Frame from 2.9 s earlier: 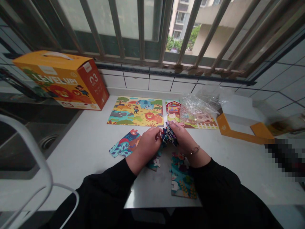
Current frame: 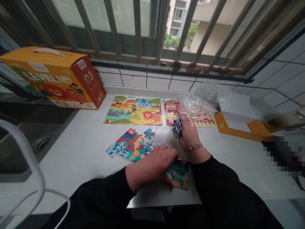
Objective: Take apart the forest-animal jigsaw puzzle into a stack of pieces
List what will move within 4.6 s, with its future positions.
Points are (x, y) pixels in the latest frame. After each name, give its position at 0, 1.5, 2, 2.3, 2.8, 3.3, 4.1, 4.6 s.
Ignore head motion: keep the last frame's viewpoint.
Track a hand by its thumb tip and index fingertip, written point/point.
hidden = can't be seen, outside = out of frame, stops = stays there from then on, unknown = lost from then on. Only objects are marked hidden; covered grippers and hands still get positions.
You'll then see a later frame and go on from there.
stack of jigsaw pieces: (178, 127) (172, 130) (171, 131) (171, 131) (169, 132) (171, 130) (171, 134) (172, 133)
teal puzzle section with pond and flowers: (179, 174) (158, 131) (156, 131) (159, 130) (159, 132) hidden hidden hidden
left hand: (174, 185)/(175, 163) (164, 131)/(160, 133) (162, 128)/(160, 128) (162, 128)/(158, 127) (161, 131)/(161, 124) (166, 142)/(161, 120) (160, 140)/(162, 129) (164, 136)/(159, 128)
right hand: (182, 113)/(179, 117) (174, 116)/(170, 120) (174, 117)/(167, 119) unknown

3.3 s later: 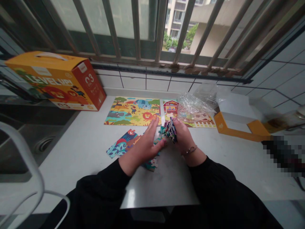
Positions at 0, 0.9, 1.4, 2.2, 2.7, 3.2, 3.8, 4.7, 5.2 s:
stack of jigsaw pieces: (170, 130) (169, 135) (170, 134) (162, 135) (162, 131) (166, 135) (171, 133) (170, 135) (165, 139)
left hand: (165, 143)/(160, 121) (159, 141)/(161, 130) (162, 137)/(158, 129) (169, 147)/(161, 123) (163, 138)/(159, 124) (160, 145)/(164, 130) (160, 149)/(160, 127) (151, 137)/(150, 135) (156, 136)/(160, 135)
right hand: (173, 118)/(168, 120) (167, 121)/(163, 124) (170, 118)/(167, 121) (165, 122)/(165, 124) (156, 138)/(160, 122) (162, 148)/(162, 129) (168, 143)/(168, 129) (167, 145)/(166, 134) (163, 152)/(162, 131)

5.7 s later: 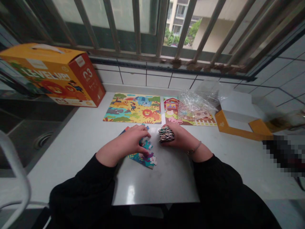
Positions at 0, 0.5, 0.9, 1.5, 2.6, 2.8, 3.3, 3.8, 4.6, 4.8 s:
puzzle section with purple and white animals: (145, 157) (146, 155) (143, 159) (143, 159) (143, 159) (143, 159) (143, 159) (151, 151) (148, 138) (149, 133)
left hand: (148, 150)/(150, 139) (149, 152)/(148, 144) (150, 134)/(149, 130) (153, 133)/(158, 129) (148, 133)/(150, 130) (151, 133)/(155, 131) (151, 145)/(154, 133) (151, 157)/(154, 149) (149, 145)/(150, 136) (148, 138)/(151, 127)
right hand: (162, 144)/(163, 131) (162, 143)/(163, 133) (162, 141)/(165, 125) (160, 151)/(158, 133) (159, 151)/(158, 131) (159, 150)/(158, 125) (160, 144)/(162, 128) (162, 139)/(165, 125) (161, 148)/(161, 132) (160, 148)/(161, 132)

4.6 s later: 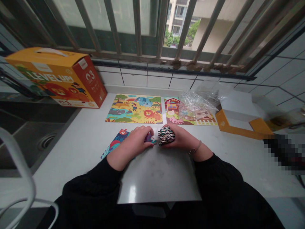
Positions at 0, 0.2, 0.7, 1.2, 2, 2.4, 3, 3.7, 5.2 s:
puzzle section with blue and brown animals: (115, 143) (115, 143) (115, 143) (115, 143) (115, 143) (115, 143) (128, 147) (141, 146) (147, 142)
left hand: (151, 145)/(152, 136) (150, 138)/(153, 127) (154, 136)/(158, 126) (153, 134)/(156, 134) (152, 126)/(154, 127) (151, 125)/(155, 123) (129, 147)/(125, 138) (141, 142)/(138, 134) (151, 127)/(149, 127)
right hand: (163, 147)/(163, 132) (162, 148)/(163, 132) (161, 150)/(161, 128) (161, 150)/(161, 131) (158, 152)/(156, 128) (158, 148)/(158, 129) (161, 145)/(161, 129) (160, 144)/(161, 127) (158, 147)/(160, 128)

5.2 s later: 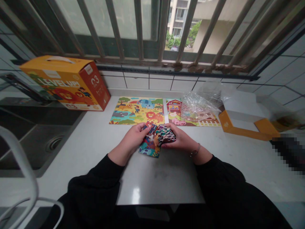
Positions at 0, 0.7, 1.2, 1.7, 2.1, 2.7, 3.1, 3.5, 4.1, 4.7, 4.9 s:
puzzle section with blue and brown animals: (150, 143) (152, 144) (153, 145) (152, 146) (152, 152) (152, 152) (151, 148) (150, 146) (147, 135) (154, 136) hidden
left hand: (153, 128)/(152, 129) (154, 126)/(152, 128) (155, 129)/(153, 131) (156, 129)/(157, 130) (160, 136)/(162, 131) (154, 133)/(155, 125) (147, 154)/(147, 141) (147, 150)/(146, 139) (149, 139)/(148, 126) (155, 139)/(159, 128) (153, 134)/(154, 122)
right hand: (161, 148)/(162, 129) (167, 147)/(165, 127) (179, 150)/(165, 127) (163, 147)/(165, 126) (159, 150)/(163, 122) (160, 145)/(164, 125) (162, 145)/(163, 128) (162, 145)/(163, 128) (165, 149)/(163, 129) (163, 147)/(163, 126) (165, 142)/(165, 125)

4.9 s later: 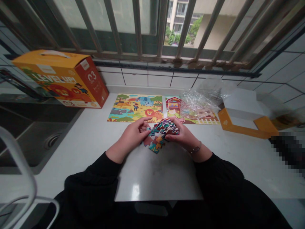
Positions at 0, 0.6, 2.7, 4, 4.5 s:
stack of jigsaw pieces: (167, 128) (167, 127) (163, 133) (166, 130) (163, 133)
orange and teal leafy jigsaw piece: (156, 146) (156, 146) (152, 127) hidden hidden
left hand: (151, 132)/(152, 119) (156, 140)/(155, 124) (151, 130)/(154, 130) (151, 140)/(148, 133) (149, 147)/(145, 138)
right hand: (163, 140)/(164, 123) (161, 139)/(165, 121) (159, 147)/(160, 125) (159, 143)/(162, 120) (160, 146)/(160, 122)

